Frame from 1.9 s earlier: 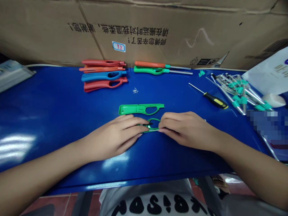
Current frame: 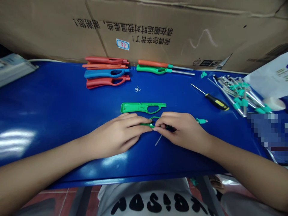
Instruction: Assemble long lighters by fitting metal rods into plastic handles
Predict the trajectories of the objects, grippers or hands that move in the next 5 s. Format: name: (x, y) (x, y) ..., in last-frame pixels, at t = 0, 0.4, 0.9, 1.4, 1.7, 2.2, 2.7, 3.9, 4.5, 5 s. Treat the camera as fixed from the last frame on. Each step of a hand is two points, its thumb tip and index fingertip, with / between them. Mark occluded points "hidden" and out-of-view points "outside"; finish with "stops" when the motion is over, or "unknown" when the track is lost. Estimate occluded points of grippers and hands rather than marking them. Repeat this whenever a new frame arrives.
small teal plastic trigger: (204, 74) (204, 74) (204, 74) (204, 74) (204, 74) (204, 74) (204, 74) (203, 75) (187, 82) (174, 103)
left hand: (141, 134)/(152, 130) (142, 133)/(153, 130) (145, 136)/(157, 133) (144, 137)/(155, 134) (142, 137)/(154, 133) (143, 139)/(154, 135) (139, 130)/(151, 124) (137, 130)/(148, 125) (137, 130)/(147, 126) (139, 128)/(148, 122)
right hand: (156, 127)/(156, 129) (158, 128)/(158, 130) (159, 129)/(161, 133) (158, 130)/(162, 134) (162, 126)/(164, 129) (162, 133)/(165, 131) (183, 100)/(171, 99) (203, 78)/(202, 72) (190, 85)/(184, 81) (178, 106)/(178, 102)

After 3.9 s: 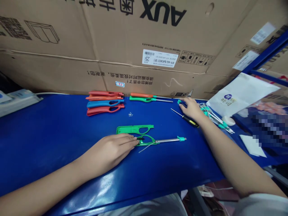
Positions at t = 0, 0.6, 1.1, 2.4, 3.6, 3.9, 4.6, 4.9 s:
small teal plastic trigger: (180, 102) (168, 108) (161, 124) (143, 143) stops
right hand: (179, 104)/(178, 100) (170, 110)/(165, 107) (163, 126)/(164, 123) (150, 145)/(151, 147) (151, 146)/(151, 149) stops

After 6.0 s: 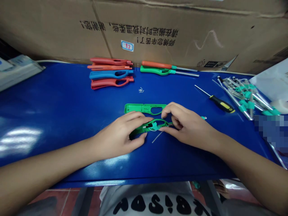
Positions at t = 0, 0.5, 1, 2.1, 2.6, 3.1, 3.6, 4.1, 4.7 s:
left hand: (147, 134)/(156, 121) (150, 132)/(150, 128) (151, 131)/(152, 125) (147, 134)/(157, 126) (145, 133)/(155, 128) (144, 132)/(157, 128) (143, 134)/(157, 129) (144, 134)/(155, 127) (143, 134)/(156, 129)
right hand: (162, 128)/(163, 120) (160, 131)/(154, 124) (160, 128)/(153, 119) (164, 130)/(163, 130) (164, 128)/(166, 129) (165, 127)/(163, 127) (165, 125)/(163, 126) (165, 128)/(162, 125) (166, 125)/(160, 128)

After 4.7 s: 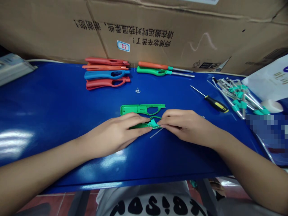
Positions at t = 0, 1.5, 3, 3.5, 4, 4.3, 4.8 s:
left hand: (140, 134)/(153, 130) (142, 131)/(155, 129) (141, 133)/(154, 130) (141, 134)/(153, 129) (139, 135)/(153, 130) (139, 135)/(150, 130) (136, 132)/(140, 123)
right hand: (163, 126)/(157, 128) (162, 126)/(158, 129) (165, 126)/(160, 131) (165, 125)/(161, 124) (165, 122)/(160, 122) (167, 118)/(163, 118) (193, 95)/(199, 99)

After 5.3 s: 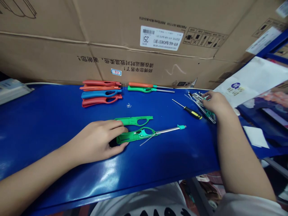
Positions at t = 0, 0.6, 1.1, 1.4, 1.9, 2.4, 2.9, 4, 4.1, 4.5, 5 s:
clear lighter gas tank: hidden hidden hidden (160, 113) (139, 134) (134, 131) (134, 130) (137, 134) (137, 133) (134, 128) (135, 129)
left hand: (125, 141)/(128, 135) (126, 141)/(128, 135) (127, 140)/(131, 133) (134, 139)/(138, 126) (135, 139)/(141, 130) (131, 135)/(137, 131) (130, 132)/(138, 129) (133, 137)/(141, 132) (133, 136)/(140, 131) (132, 129)/(136, 128) (133, 129)/(136, 128)

